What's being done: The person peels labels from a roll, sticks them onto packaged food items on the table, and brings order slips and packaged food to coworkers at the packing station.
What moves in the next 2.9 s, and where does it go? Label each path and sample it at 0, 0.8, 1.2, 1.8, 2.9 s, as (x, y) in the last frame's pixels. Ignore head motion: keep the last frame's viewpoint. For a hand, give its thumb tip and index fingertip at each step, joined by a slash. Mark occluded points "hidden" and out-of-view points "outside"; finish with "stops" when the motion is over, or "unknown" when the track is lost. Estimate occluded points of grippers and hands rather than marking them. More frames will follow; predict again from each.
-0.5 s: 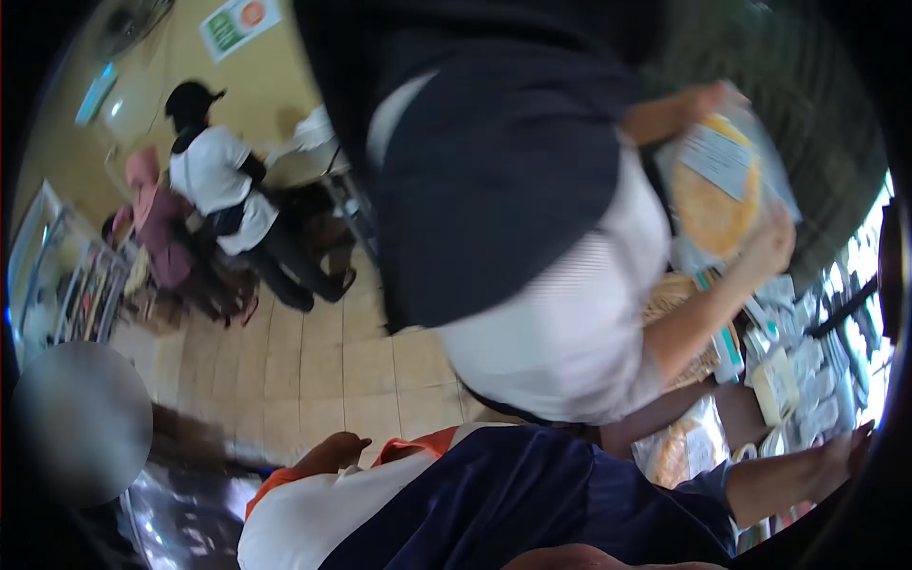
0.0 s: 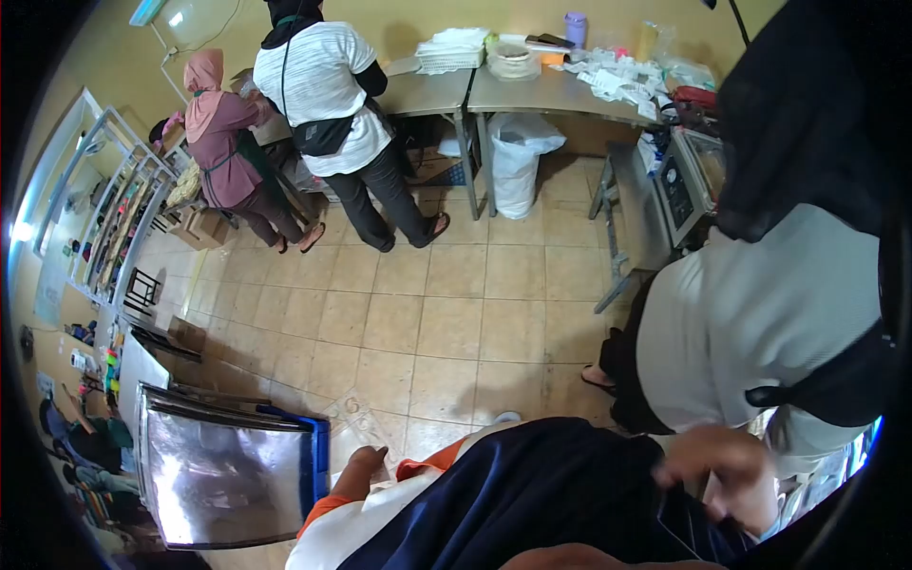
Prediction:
white printed label slip: hidden (367, 297) (325, 309) (475, 113) (559, 95)
left hand: (389, 447)/(378, 456) (425, 299)/(410, 294) (367, 293)/(355, 291) (467, 103)/(471, 105) (502, 82)/(499, 77)
right hand: (692, 488)/(657, 451) (565, 306)/(568, 309) (541, 242)/(548, 249) (475, 115)/(479, 123) (563, 88)/(570, 95)

